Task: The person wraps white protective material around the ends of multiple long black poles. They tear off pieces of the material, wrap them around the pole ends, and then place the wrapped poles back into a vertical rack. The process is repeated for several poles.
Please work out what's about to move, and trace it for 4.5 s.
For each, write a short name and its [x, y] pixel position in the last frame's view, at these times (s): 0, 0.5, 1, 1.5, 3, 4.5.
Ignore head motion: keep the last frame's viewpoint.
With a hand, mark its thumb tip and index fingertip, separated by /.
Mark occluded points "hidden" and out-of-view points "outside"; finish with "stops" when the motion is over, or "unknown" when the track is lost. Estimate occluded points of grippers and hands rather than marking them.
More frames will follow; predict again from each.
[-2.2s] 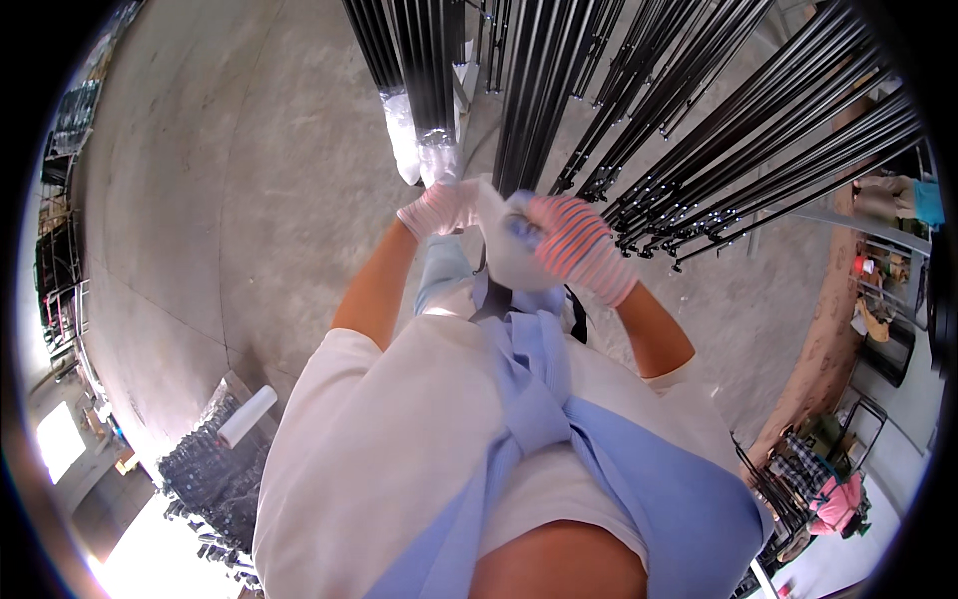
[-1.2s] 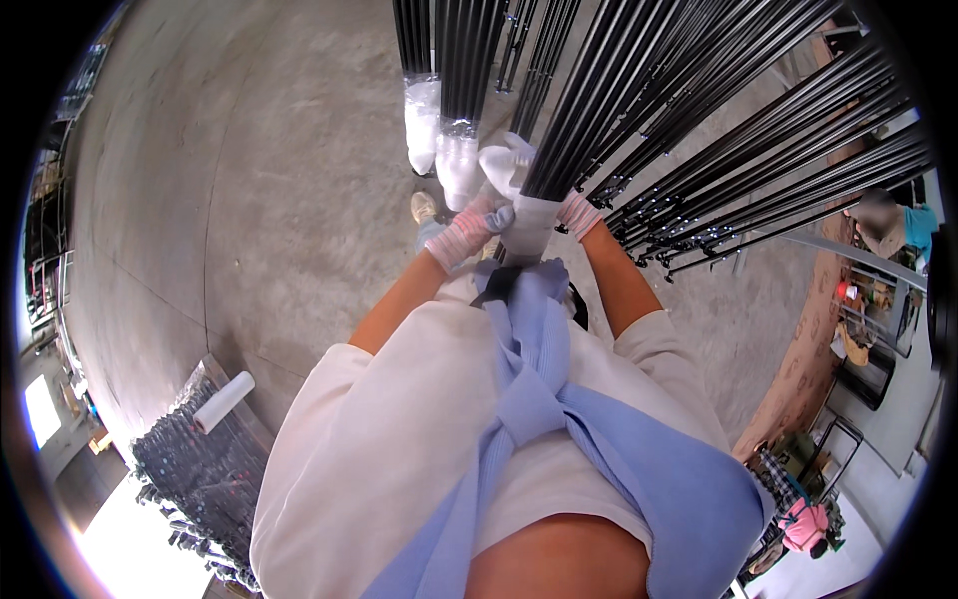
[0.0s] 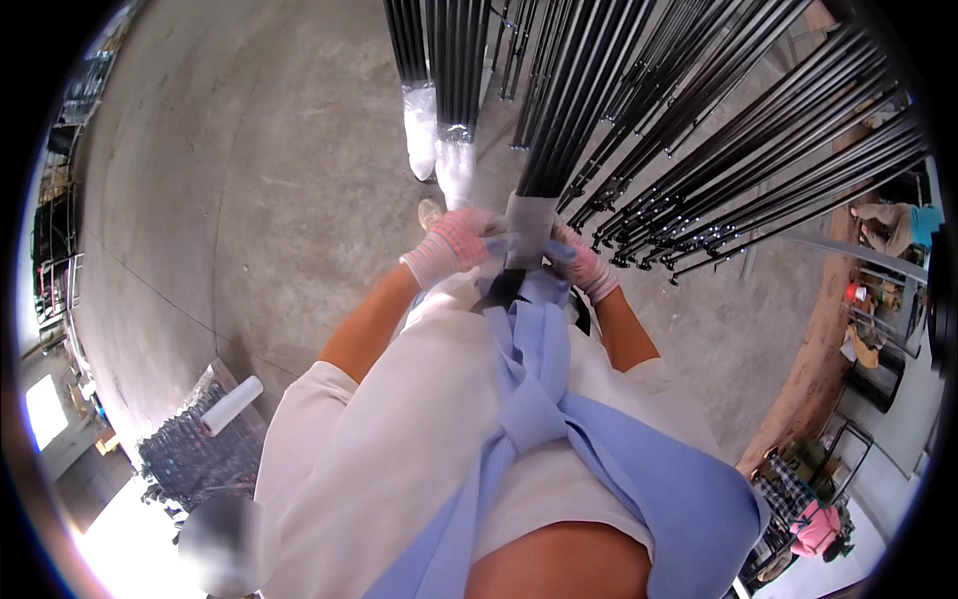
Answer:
roll of clear stretch film: [524, 258] [546, 257] [521, 241] [504, 207] [544, 248] [553, 263]
bundle of black poles with wrapped end: [572, 102] [581, 105] outside outside [551, 114] [568, 127]
left hand: [506, 246]/[493, 241] [527, 238]/[539, 229] [510, 215]/[480, 195] [511, 179]/[509, 169] [519, 224]/[509, 187] [515, 246]/[527, 230]
right hand: [546, 234]/[528, 218] [546, 250]/[532, 227] [540, 254]/[534, 236] outside [565, 245]/[556, 221] [534, 281]/[565, 243]

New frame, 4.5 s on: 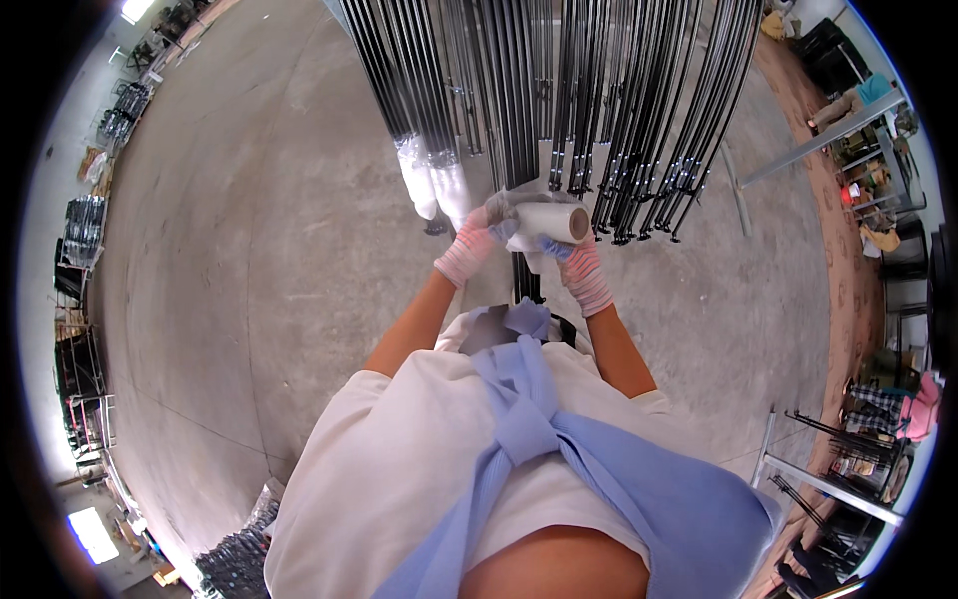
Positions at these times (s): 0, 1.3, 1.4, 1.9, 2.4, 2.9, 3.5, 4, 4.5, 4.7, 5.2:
roll of clear stretch film: [551, 222] [566, 220] [558, 227] [551, 235] [559, 222] [555, 214] [568, 217] [573, 219] [565, 216] stops
bundle of black poles with wrapped end: [509, 97] [515, 84] [510, 87] [522, 86] [520, 82] [526, 76] [529, 96] [531, 109] [530, 106] [517, 99] [503, 85]
left hand: [518, 224]/[522, 210] [520, 211]/[527, 195] [531, 211]/[538, 195] [530, 212]/[531, 200] [526, 214]/[531, 196] [541, 219]/[538, 194] [517, 202]/[518, 187] [503, 192]/[498, 187] [521, 172]/[522, 166] [525, 181]/[526, 176] [506, 215]/[510, 197]
right hand: [542, 241]/[554, 204] [576, 227]/[570, 199] [569, 235]/[559, 205] [554, 246]/[542, 214] [561, 224]/[554, 200] [553, 222]/[551, 189] [571, 215]/[564, 194] [578, 213]/[574, 194] [564, 214]/[559, 191] stops

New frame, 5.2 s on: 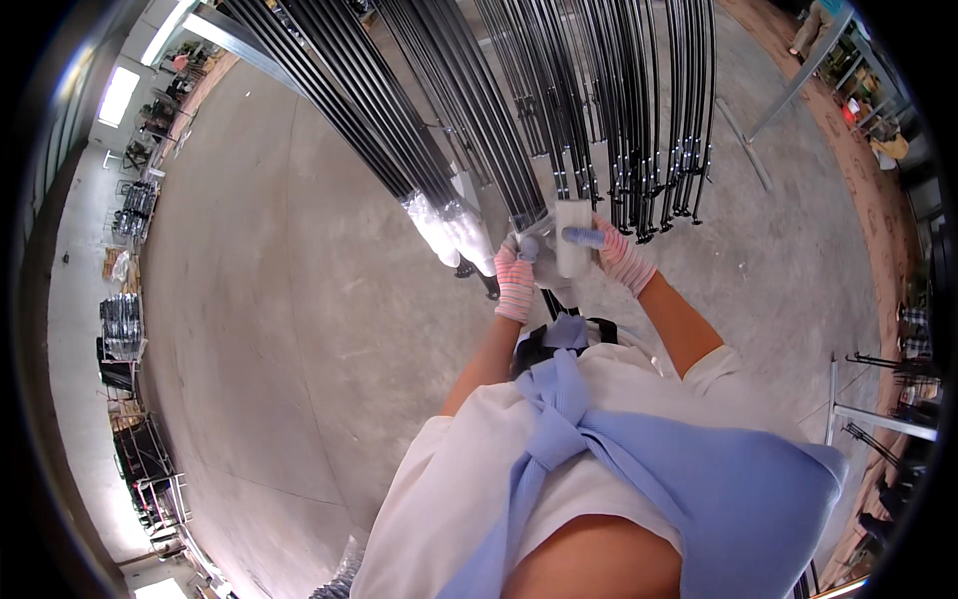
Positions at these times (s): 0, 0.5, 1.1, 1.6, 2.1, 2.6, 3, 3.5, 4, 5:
roll of clear stretch film: [573, 238] [530, 240] [486, 242] [478, 247] [530, 256] [543, 260] [567, 218] [471, 243] [484, 257] [507, 288]
bundle of black poles with wrapped end: [482, 123] [476, 124] [487, 140] [484, 144] [473, 125] [464, 119] [471, 125] [476, 143] [481, 146] [474, 133]
left hand: [523, 247]/[522, 228] [516, 252]/[522, 245] [499, 259]/[473, 248] [486, 259]/[482, 231] [547, 283]/[525, 239] [489, 201]/[482, 194] [508, 201]/[520, 194] [477, 239]/[454, 219] [486, 243]/[481, 227] [528, 301]/[528, 266]
right hand: [573, 233]/[564, 213] [504, 190]/[486, 201] [502, 216]/[491, 221] [505, 239]/[504, 227] [515, 229]/[513, 208] [534, 254]/[536, 227] [553, 202]/[557, 193] [494, 242]/[487, 237] [511, 242]/[502, 234] [510, 220]/[494, 226]

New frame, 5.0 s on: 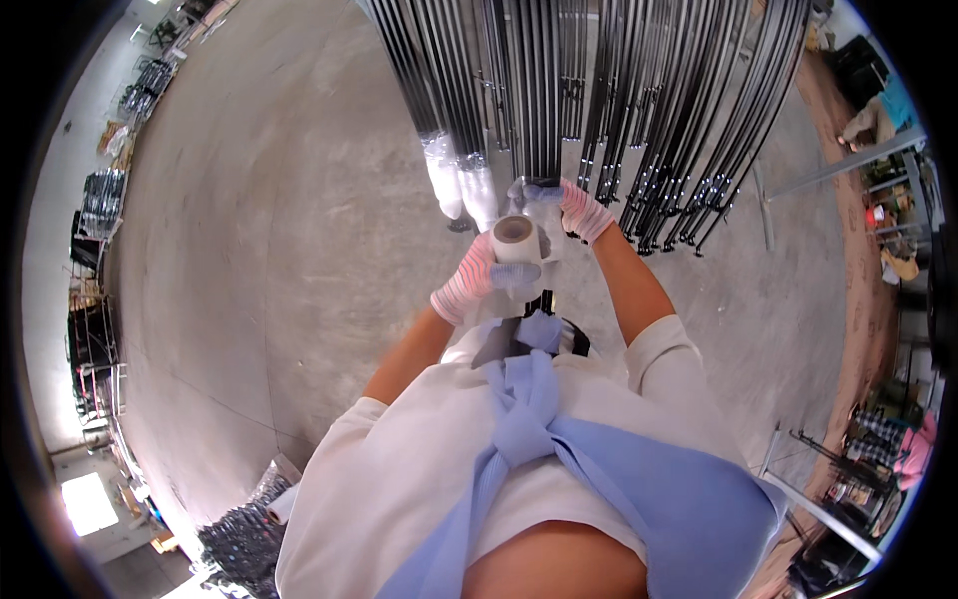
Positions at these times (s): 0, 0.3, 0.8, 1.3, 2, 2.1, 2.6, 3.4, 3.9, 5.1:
roll of clear stretch film: [516, 255] [464, 272] [397, 311] [353, 278] [349, 187] [349, 186] [380, 180] [392, 190] [365, 169] [472, 375]
bundle of black poles with wrapped end: [536, 93] [531, 82] outside stops
white foam sheet: hidden hidden [460, 159] [460, 159] [460, 159] [460, 159] [460, 159] [451, 162] [372, 154] [516, 391]
left hand: [535, 274]/[542, 240] [483, 280]/[474, 257] [402, 308]/[394, 296] [349, 271]/[347, 264] [341, 170]/[350, 178] [342, 169]/[351, 177] [379, 167]/[383, 178] [393, 179]/[396, 187] [361, 153]/[375, 160] [459, 396]/[490, 385]
right hand: [535, 190]/[515, 190] [547, 188]/[537, 177] [500, 265]/[497, 270] [390, 256]/[387, 254] [373, 177]/[372, 180] [382, 179]/[384, 185] [432, 197]/[450, 189] [462, 206]/[470, 205] [378, 199]/[393, 198] [533, 438]/[528, 412]

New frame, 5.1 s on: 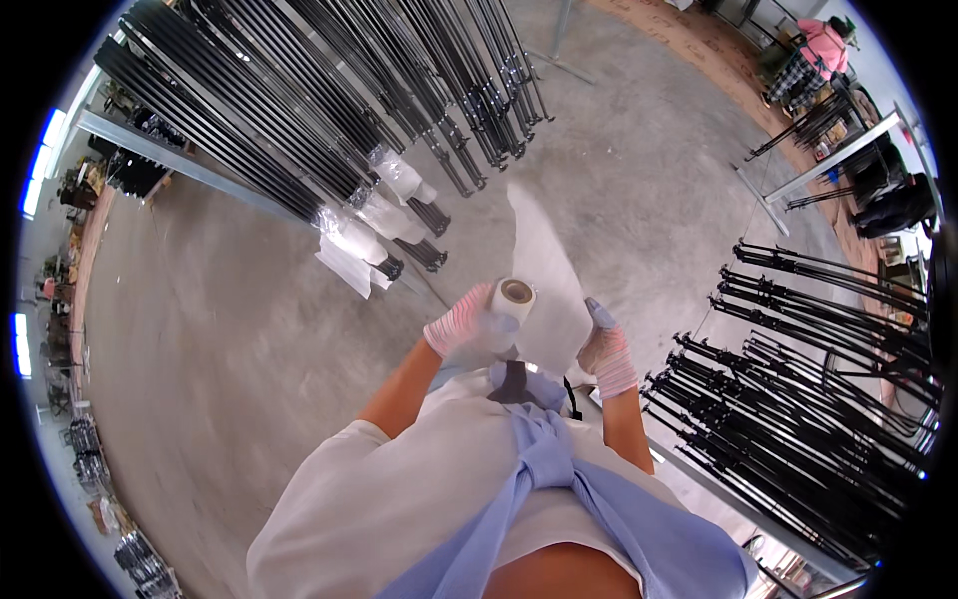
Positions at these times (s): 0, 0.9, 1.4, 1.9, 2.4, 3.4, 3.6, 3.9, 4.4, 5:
roll of clear stretch film: [507, 310] [452, 166] [373, 5] hidden hidden hidden hidden hidden hidden hidden
white foam sheet: [546, 288] [570, 136] [493, 62] [322, 9] [346, 8] [364, 9] [365, 9] [388, 11] [497, 109] [543, 147]
left hand: [516, 325]/[526, 302] [452, 157]/[445, 152] outside unknown
right hand: [596, 301]/[572, 296] [594, 139]/[589, 135] [433, 24]/[417, 6] outside outside outside outside outside [480, 75]/[465, 76] [534, 134]/[535, 137]

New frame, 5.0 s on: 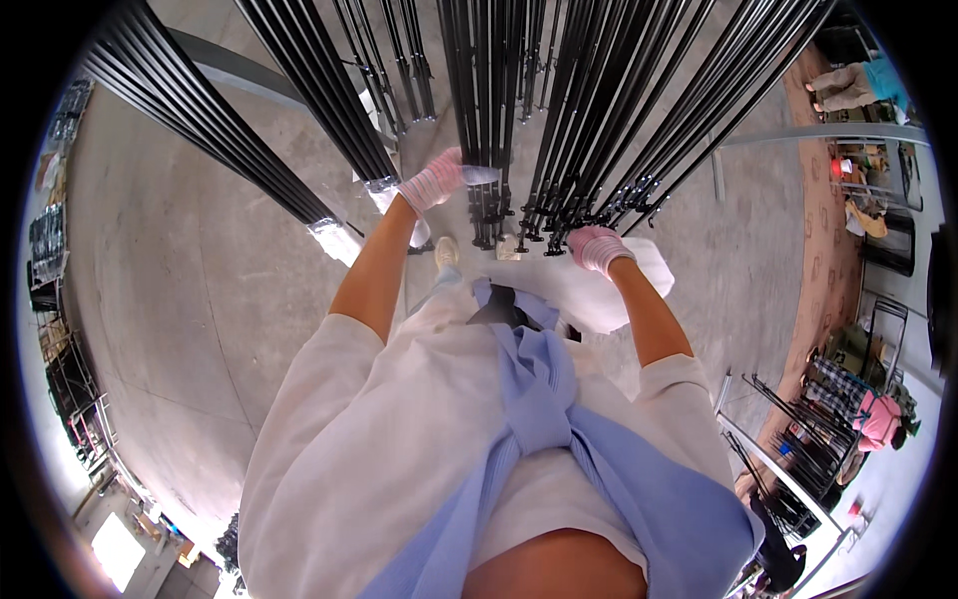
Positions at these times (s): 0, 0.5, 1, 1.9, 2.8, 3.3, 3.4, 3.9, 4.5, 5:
bundle of black poles: [482, 112] [527, 169] [472, 315] [490, 348] [474, 330] [465, 358] [461, 360] [461, 383] [447, 385] [441, 393]
white foam sheet: [576, 285] [530, 292] [498, 316] [492, 318] [483, 303] [485, 302] [482, 300] [477, 302] [497, 304] [491, 313]
left hand: [491, 176]/[500, 158] [500, 204]/[504, 194] [468, 290]/[495, 252] [444, 288]/[457, 269] [450, 275]/[444, 268] [447, 264]/[454, 254] [445, 256]/[451, 249] [436, 267]/[442, 250] [470, 268]/[468, 250] [470, 281]/[473, 270]
right hand: [588, 258]/[589, 257] [537, 266]/[536, 258] [516, 286]/[520, 271] [507, 274]/[501, 265] [517, 252]/[512, 246] [511, 251]/[517, 240] [505, 253]/[512, 242] [499, 254]/[500, 239] [491, 267]/[491, 250] [492, 259]/[492, 246]

